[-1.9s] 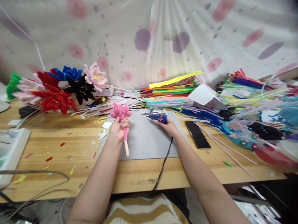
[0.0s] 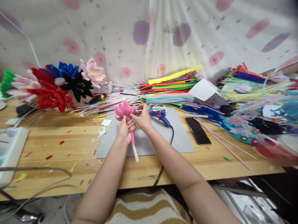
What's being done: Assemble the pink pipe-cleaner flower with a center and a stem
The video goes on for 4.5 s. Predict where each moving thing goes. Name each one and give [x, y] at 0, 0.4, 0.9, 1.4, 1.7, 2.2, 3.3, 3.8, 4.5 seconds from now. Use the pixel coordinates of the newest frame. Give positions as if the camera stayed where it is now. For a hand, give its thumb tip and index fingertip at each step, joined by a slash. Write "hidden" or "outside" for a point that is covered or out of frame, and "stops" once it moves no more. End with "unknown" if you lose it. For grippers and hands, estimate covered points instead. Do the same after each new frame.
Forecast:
left hand: [126, 115]/[130, 118] [126, 115]/[130, 118] [126, 116]/[130, 118] [126, 116]/[130, 118] [126, 117]/[130, 118] [125, 117]/[130, 119] [127, 118]/[129, 121] [128, 118]/[129, 122] [123, 117]/[123, 121]
right hand: [131, 114]/[138, 107] [131, 114]/[138, 108] [131, 115]/[138, 109] [130, 116]/[137, 110] [131, 116]/[137, 111] [132, 116]/[136, 112] [134, 117]/[137, 112] [138, 117]/[140, 114] [138, 116]/[137, 116]

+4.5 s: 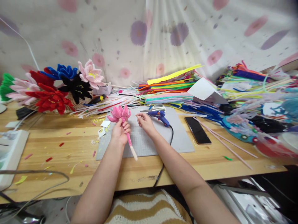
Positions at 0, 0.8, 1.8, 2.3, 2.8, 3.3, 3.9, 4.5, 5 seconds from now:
pink pipe-cleaner flower with stem: [121, 118] [82, 118] [118, 118] [119, 117] [121, 118] [123, 117] stops
small white paper scrap: [101, 133] [100, 130] [123, 121] [123, 121] [132, 119] [133, 114] hidden hidden hidden
left hand: [121, 118]/[122, 122] [84, 119]/[85, 122] [118, 119]/[119, 123] [119, 118]/[119, 123] [121, 119]/[122, 122] [124, 118]/[126, 121] stops
right hand: [137, 117]/[136, 116] [100, 133]/[102, 127] [123, 121]/[128, 118] [124, 121]/[129, 116] [133, 116]/[133, 117] [128, 117]/[134, 119] stops

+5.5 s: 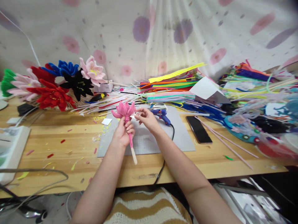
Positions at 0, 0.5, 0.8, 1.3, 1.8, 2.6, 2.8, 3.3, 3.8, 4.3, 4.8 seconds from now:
pink pipe-cleaner flower with stem: [125, 115] [125, 115] [125, 115] [124, 115] [124, 115] [125, 115] [125, 114] [125, 115] [126, 114] [125, 115] [115, 113]
left hand: [125, 116]/[126, 122] [125, 116]/[126, 122] [124, 115]/[126, 122] [125, 115]/[127, 120] [125, 115]/[127, 119] [126, 115]/[128, 120] [126, 115]/[128, 120] [126, 115]/[128, 120] [127, 115]/[128, 120] [124, 115]/[126, 121] [114, 114]/[119, 113]
right hand: [134, 116]/[136, 112] [132, 117]/[135, 117] [132, 117]/[134, 118] [131, 117]/[133, 117] [130, 117]/[134, 117] [131, 117]/[133, 118] [132, 117]/[133, 118] [133, 118]/[133, 119] [133, 118]/[132, 118] [140, 114]/[143, 114] [133, 115]/[136, 115]

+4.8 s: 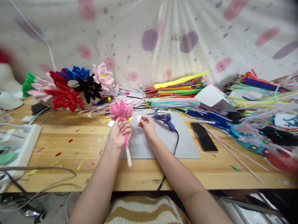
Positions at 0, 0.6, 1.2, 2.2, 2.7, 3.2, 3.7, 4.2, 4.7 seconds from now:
pink pipe-cleaner flower with stem: [122, 116] [83, 116] [89, 117] [114, 117] [112, 118] [111, 119] [90, 117] [77, 119] [118, 118]
small white paper scrap: [139, 119] [121, 126] [110, 129] [133, 125] [130, 128] [130, 129] [121, 126] [125, 127] [130, 128]
left hand: [121, 117]/[126, 116] [83, 117]/[89, 115] [91, 118]/[95, 118] [114, 118]/[116, 121] [112, 119]/[114, 121] [111, 119]/[113, 121] [91, 118]/[94, 119] [79, 120]/[84, 120] [118, 118]/[120, 122]
right hand: [139, 119]/[142, 118] [124, 126]/[124, 124] [113, 127]/[113, 122] [135, 124]/[131, 120] [131, 129]/[130, 120] [135, 124]/[135, 121] [123, 125]/[124, 124] [101, 125]/[99, 118] [131, 116]/[128, 118]

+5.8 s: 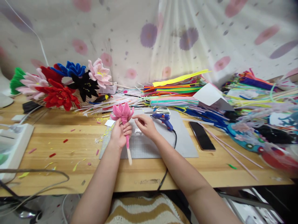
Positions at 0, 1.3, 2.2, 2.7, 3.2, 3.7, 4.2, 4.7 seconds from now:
pink pipe-cleaner flower with stem: [123, 117] [126, 116] [124, 115] [125, 115] [125, 115] [127, 115] [127, 115] [112, 117]
left hand: [123, 118]/[125, 122] [126, 118]/[132, 120] [123, 118]/[127, 124] unknown
right hand: [136, 121]/[132, 120] [130, 116]/[134, 105] [129, 120]/[136, 105] [125, 119]/[135, 107] [126, 118]/[137, 107] [128, 118]/[138, 109] [127, 119]/[138, 108] [138, 122]/[139, 118]

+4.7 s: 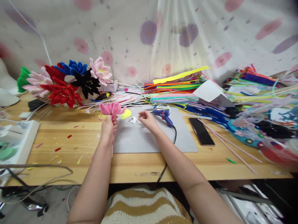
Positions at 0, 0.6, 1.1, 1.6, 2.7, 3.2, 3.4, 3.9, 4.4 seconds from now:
pink pipe-cleaner flower with stem: [113, 113] [88, 109] [74, 105] [108, 111] [109, 113] [116, 118] [107, 115] [123, 108] hidden
blue hot glue gun: [163, 114] [163, 114] [163, 114] [163, 114] [163, 114] [163, 114] [163, 114] [163, 113] [185, 110]
small white paper scrap: [133, 120] [133, 118] [102, 120] [116, 128] stops
left hand: [113, 113]/[117, 117] [89, 110]/[94, 112] [76, 106]/[82, 108] [107, 114]/[108, 117] [110, 115]/[112, 118] [117, 118]/[119, 121] [109, 114]/[111, 118] [123, 109]/[126, 113] unknown
right hand: [138, 118]/[139, 114] [132, 122]/[135, 111] [109, 125]/[103, 113] [130, 124]/[128, 123] [131, 125]/[128, 123] [145, 126]/[141, 125] [153, 130]/[150, 128] [168, 123]/[170, 117] [178, 115]/[179, 114]

